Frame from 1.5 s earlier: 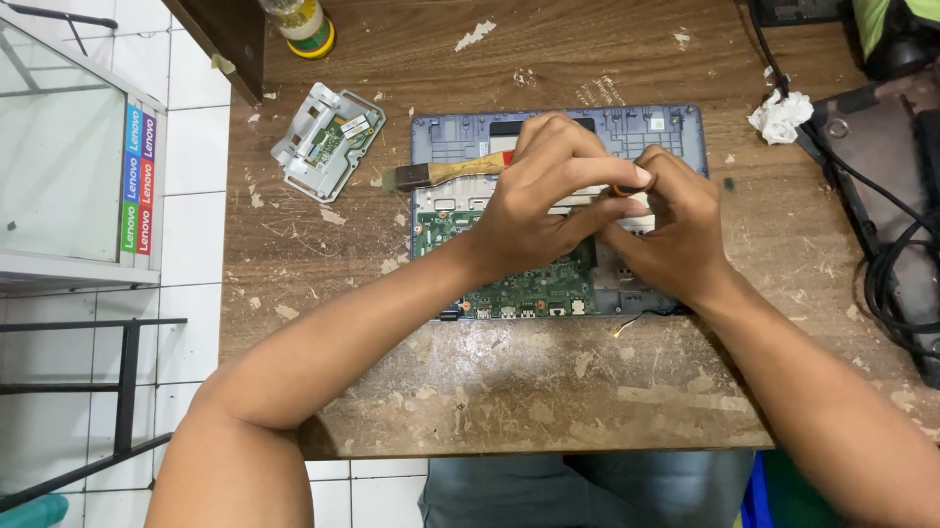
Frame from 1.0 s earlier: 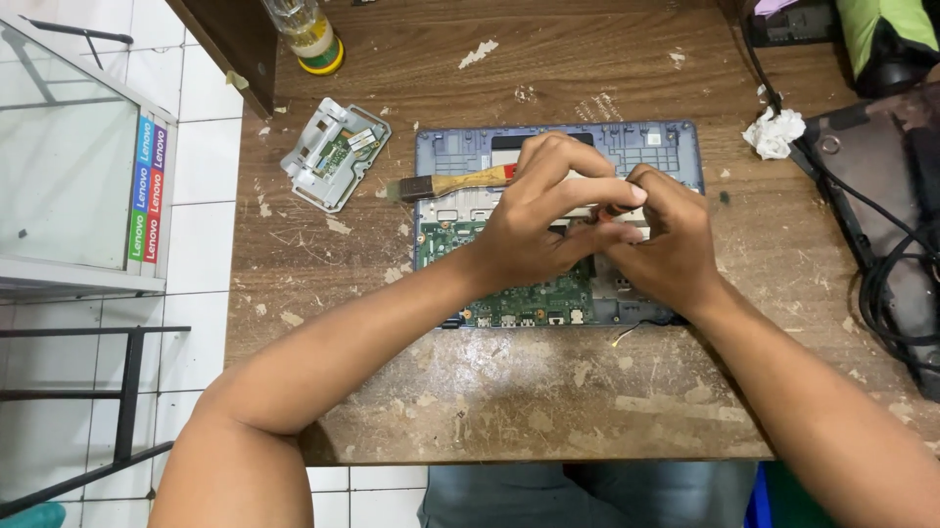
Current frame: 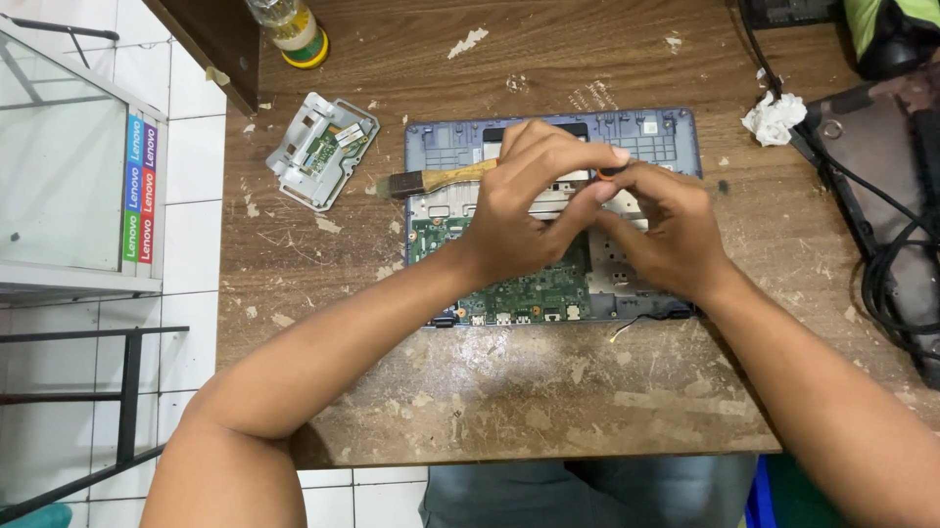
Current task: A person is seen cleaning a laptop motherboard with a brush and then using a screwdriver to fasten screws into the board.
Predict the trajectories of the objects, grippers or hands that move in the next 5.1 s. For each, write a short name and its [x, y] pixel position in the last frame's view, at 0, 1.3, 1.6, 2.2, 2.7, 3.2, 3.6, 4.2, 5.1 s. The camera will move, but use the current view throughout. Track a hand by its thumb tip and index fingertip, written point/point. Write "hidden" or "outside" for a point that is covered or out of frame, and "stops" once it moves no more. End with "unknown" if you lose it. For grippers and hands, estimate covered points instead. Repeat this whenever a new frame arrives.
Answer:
small orange and black screwdriver: [605, 176] [617, 183] [597, 199] [611, 207] [602, 214] [614, 208] [604, 176] [596, 176] [602, 192]
left hand: [612, 191]/[619, 165] [608, 200]/[627, 185] [627, 223]/[597, 197] [622, 222]/[627, 201] [626, 226]/[629, 202] [624, 225]/[628, 203] [603, 188]/[608, 163] [602, 188]/[609, 163] [619, 204]/[611, 175]
right hand: [592, 208]/[600, 199] [595, 217]/[596, 204] [585, 218]/[604, 220] [587, 215]/[609, 219] [586, 213]/[611, 220] [580, 220]/[607, 220] [593, 213]/[590, 202] [590, 211]/[583, 190] [575, 210]/[606, 208]

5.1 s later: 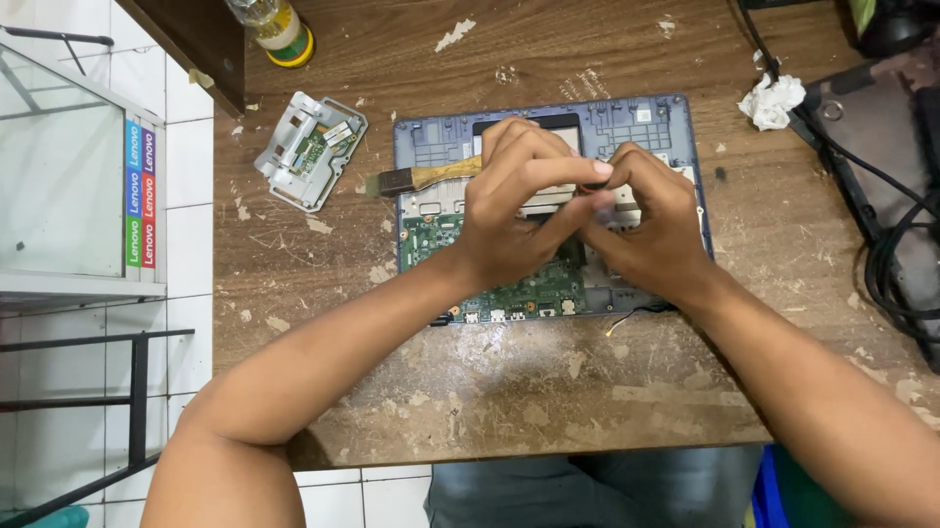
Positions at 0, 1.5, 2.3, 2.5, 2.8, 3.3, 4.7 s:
small orange and black screwdriver: [590, 185] [599, 162] [579, 154] [579, 177] [593, 172] [572, 164] [583, 163]
left hand: [607, 197]/[597, 168] [605, 182]/[606, 133] [589, 167]/[595, 122] [603, 185]/[596, 147] [601, 178]/[607, 146] [595, 174]/[587, 137] [590, 175]/[600, 130]
right hand: [565, 204]/[596, 201] [570, 202]/[579, 190] [584, 201]/[572, 190] [560, 203]/[579, 203] [559, 204]/[588, 196] [557, 209]/[576, 186] [567, 202]/[571, 192]

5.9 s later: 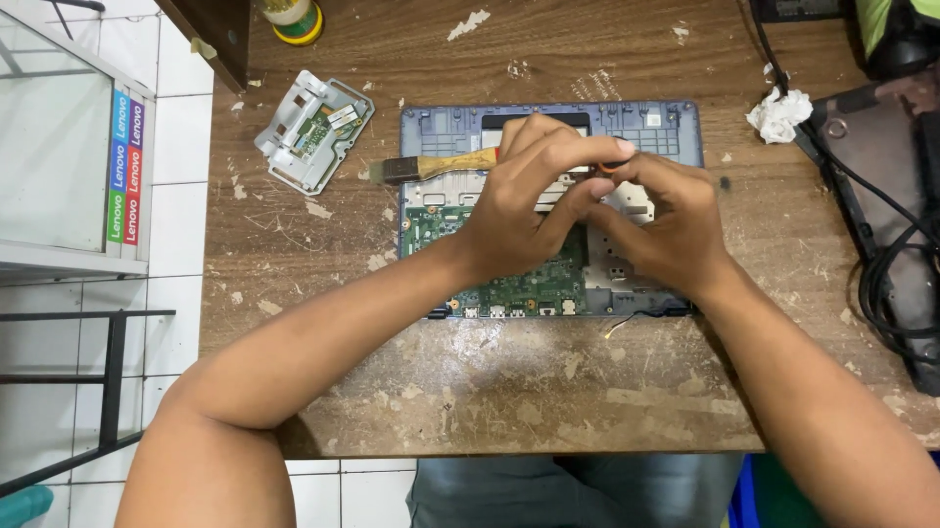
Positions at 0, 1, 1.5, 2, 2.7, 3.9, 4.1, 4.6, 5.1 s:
small orange and black screwdriver: [604, 169] [599, 178] [597, 188] [598, 189] [595, 179] [587, 177] [593, 176] [588, 170] [598, 164]
left hand: [609, 184]/[625, 143] [613, 193]/[615, 162] [613, 199]/[616, 165] [614, 200]/[614, 163] [605, 192]/[611, 159] [614, 194]/[606, 155] [620, 203]/[608, 171] [609, 187]/[607, 154] [603, 188]/[609, 161]
right hand: [578, 201]/[598, 195] [575, 213]/[576, 201] [571, 211]/[589, 201] [564, 207]/[577, 201] [575, 207]/[578, 206] [577, 196]/[573, 207] [581, 196]/[603, 207] [577, 197]/[585, 204] [576, 196]/[579, 201]

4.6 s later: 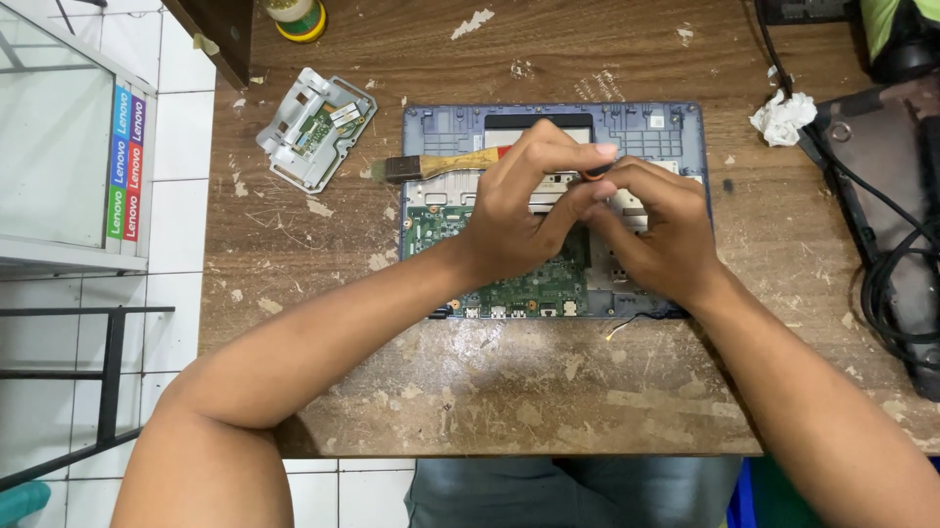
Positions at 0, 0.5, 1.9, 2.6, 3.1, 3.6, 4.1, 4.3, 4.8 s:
small orange and black screwdriver: [593, 172] [603, 166] [603, 189] [602, 186] [600, 176] [599, 171] [602, 177] [606, 189] [605, 187]
left hand: [615, 189]/[613, 155] [608, 190]/[615, 162] [616, 211]/[619, 180] [620, 202]/[619, 172] [609, 187]/[617, 156] [604, 184]/[617, 155] [607, 189]/[622, 154] [615, 206]/[623, 170] [613, 204]/[619, 168]

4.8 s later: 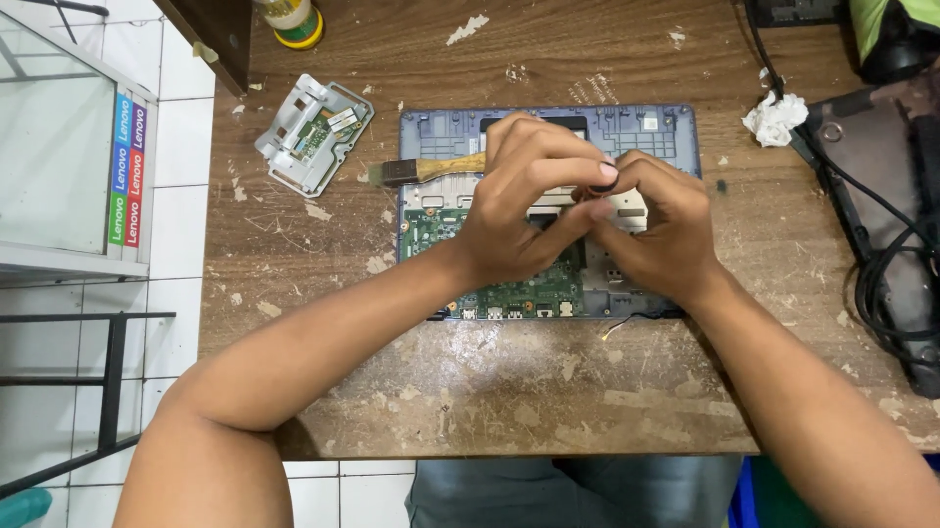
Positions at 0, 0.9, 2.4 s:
small orange and black screwdriver: [599, 186] [587, 164] [590, 175]
left hand: [607, 202]/[612, 167] [593, 173]/[605, 140] [603, 188]/[607, 155]
right hand: [575, 204]/[597, 202] [583, 198]/[572, 188] [578, 204]/[574, 198]

